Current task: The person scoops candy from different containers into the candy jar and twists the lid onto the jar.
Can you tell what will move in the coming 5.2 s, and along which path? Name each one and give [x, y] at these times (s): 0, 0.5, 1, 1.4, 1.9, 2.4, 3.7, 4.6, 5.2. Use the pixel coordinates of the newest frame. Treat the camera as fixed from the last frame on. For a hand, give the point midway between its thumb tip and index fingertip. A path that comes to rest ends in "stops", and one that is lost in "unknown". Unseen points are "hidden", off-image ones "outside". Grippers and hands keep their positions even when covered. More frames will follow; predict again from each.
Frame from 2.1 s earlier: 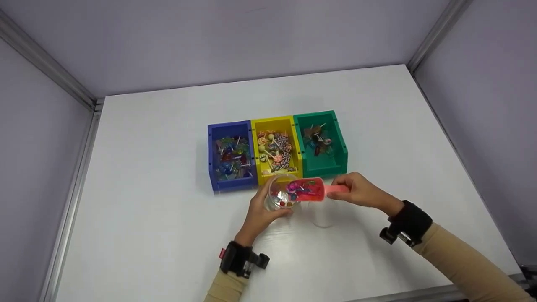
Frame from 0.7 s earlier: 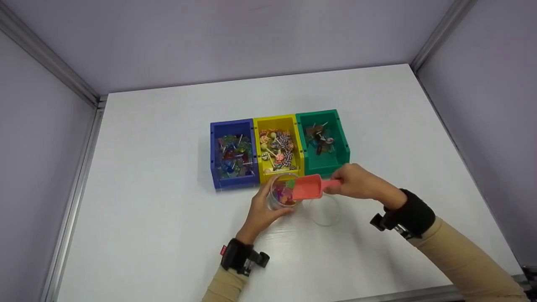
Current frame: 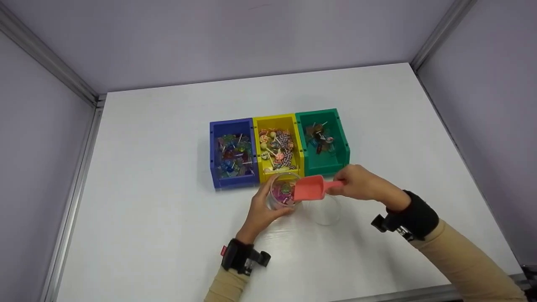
pink plastic scoop: [313, 187] [315, 187] [329, 181] [341, 174] [337, 159] [337, 153] [328, 154] [326, 142] [324, 141]
left hand: [286, 188] [282, 184] [234, 165] [214, 158] stops
right hand: [332, 193] [333, 192] [349, 187] [359, 181] [350, 169] [346, 164] [331, 158] [326, 151] [322, 154]

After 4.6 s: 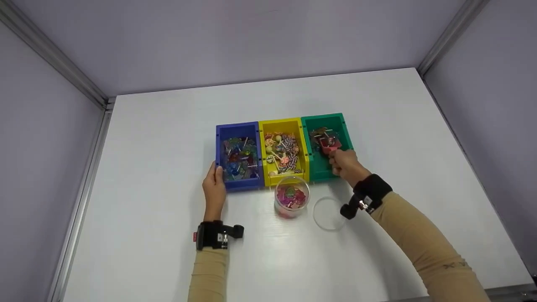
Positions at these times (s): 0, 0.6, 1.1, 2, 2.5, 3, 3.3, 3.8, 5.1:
right hand: [332, 155] [328, 158] [333, 155] [329, 151] [330, 153] [332, 156] [331, 155] [332, 158] [342, 163]

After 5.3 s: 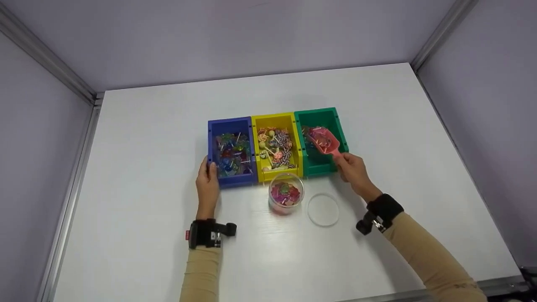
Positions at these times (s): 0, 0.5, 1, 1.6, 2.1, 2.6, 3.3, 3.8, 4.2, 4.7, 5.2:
pink plastic scoop: [326, 143] [327, 144] [329, 146] [329, 152] [326, 158] [323, 175] [317, 190] stops
left hand: [212, 158] [226, 165] [268, 182] [283, 190] stops
right hand: [335, 158] [336, 159] [339, 161] [342, 165] [341, 171] [341, 186] [337, 197] [333, 195] stops

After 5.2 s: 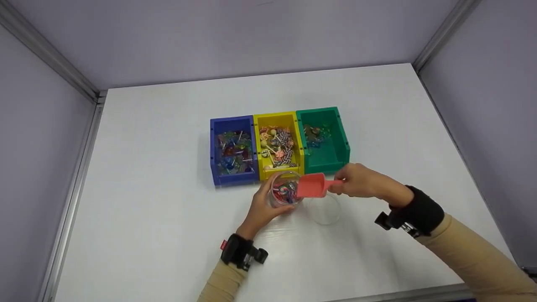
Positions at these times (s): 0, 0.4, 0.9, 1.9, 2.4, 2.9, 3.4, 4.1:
pink plastic scoop: [315, 185] [315, 186] [315, 186] [322, 183] [340, 167] [338, 151] [329, 155] [321, 155]
left hand: [288, 187] [288, 187] [284, 184] [214, 160] stops
right hand: [331, 192] [331, 193] [333, 193] [340, 189] [356, 173] [349, 160] [342, 158] [329, 158]

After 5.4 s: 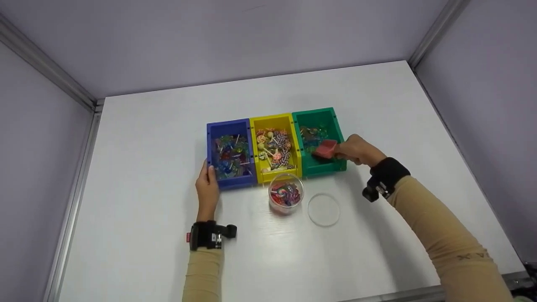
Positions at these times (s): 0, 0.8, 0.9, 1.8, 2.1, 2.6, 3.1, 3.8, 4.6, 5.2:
pink plastic scoop: [326, 149] [316, 147] [316, 147] [310, 137] [310, 136] [311, 137] [312, 136] [313, 135] [317, 134] [317, 138]
right hand: [338, 153] [325, 151] [324, 152] [310, 146] [313, 145] [314, 149] [316, 148] [317, 149] [321, 151] [325, 155]

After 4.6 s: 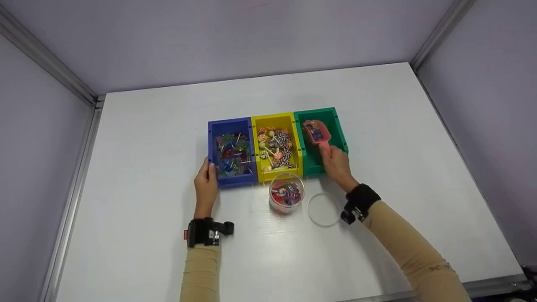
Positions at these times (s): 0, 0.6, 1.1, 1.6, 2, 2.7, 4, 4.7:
pink plastic scoop: [318, 134] [319, 137] [318, 145] [319, 155] [318, 158] [316, 169] [311, 183] [313, 185]
left hand: [212, 160] [212, 159] [212, 160] [211, 159] [223, 163] [272, 183] [284, 189] [284, 189]
right hand: [322, 151] [327, 155] [329, 162] [331, 170] [332, 173] [328, 181] [326, 190] [330, 191]

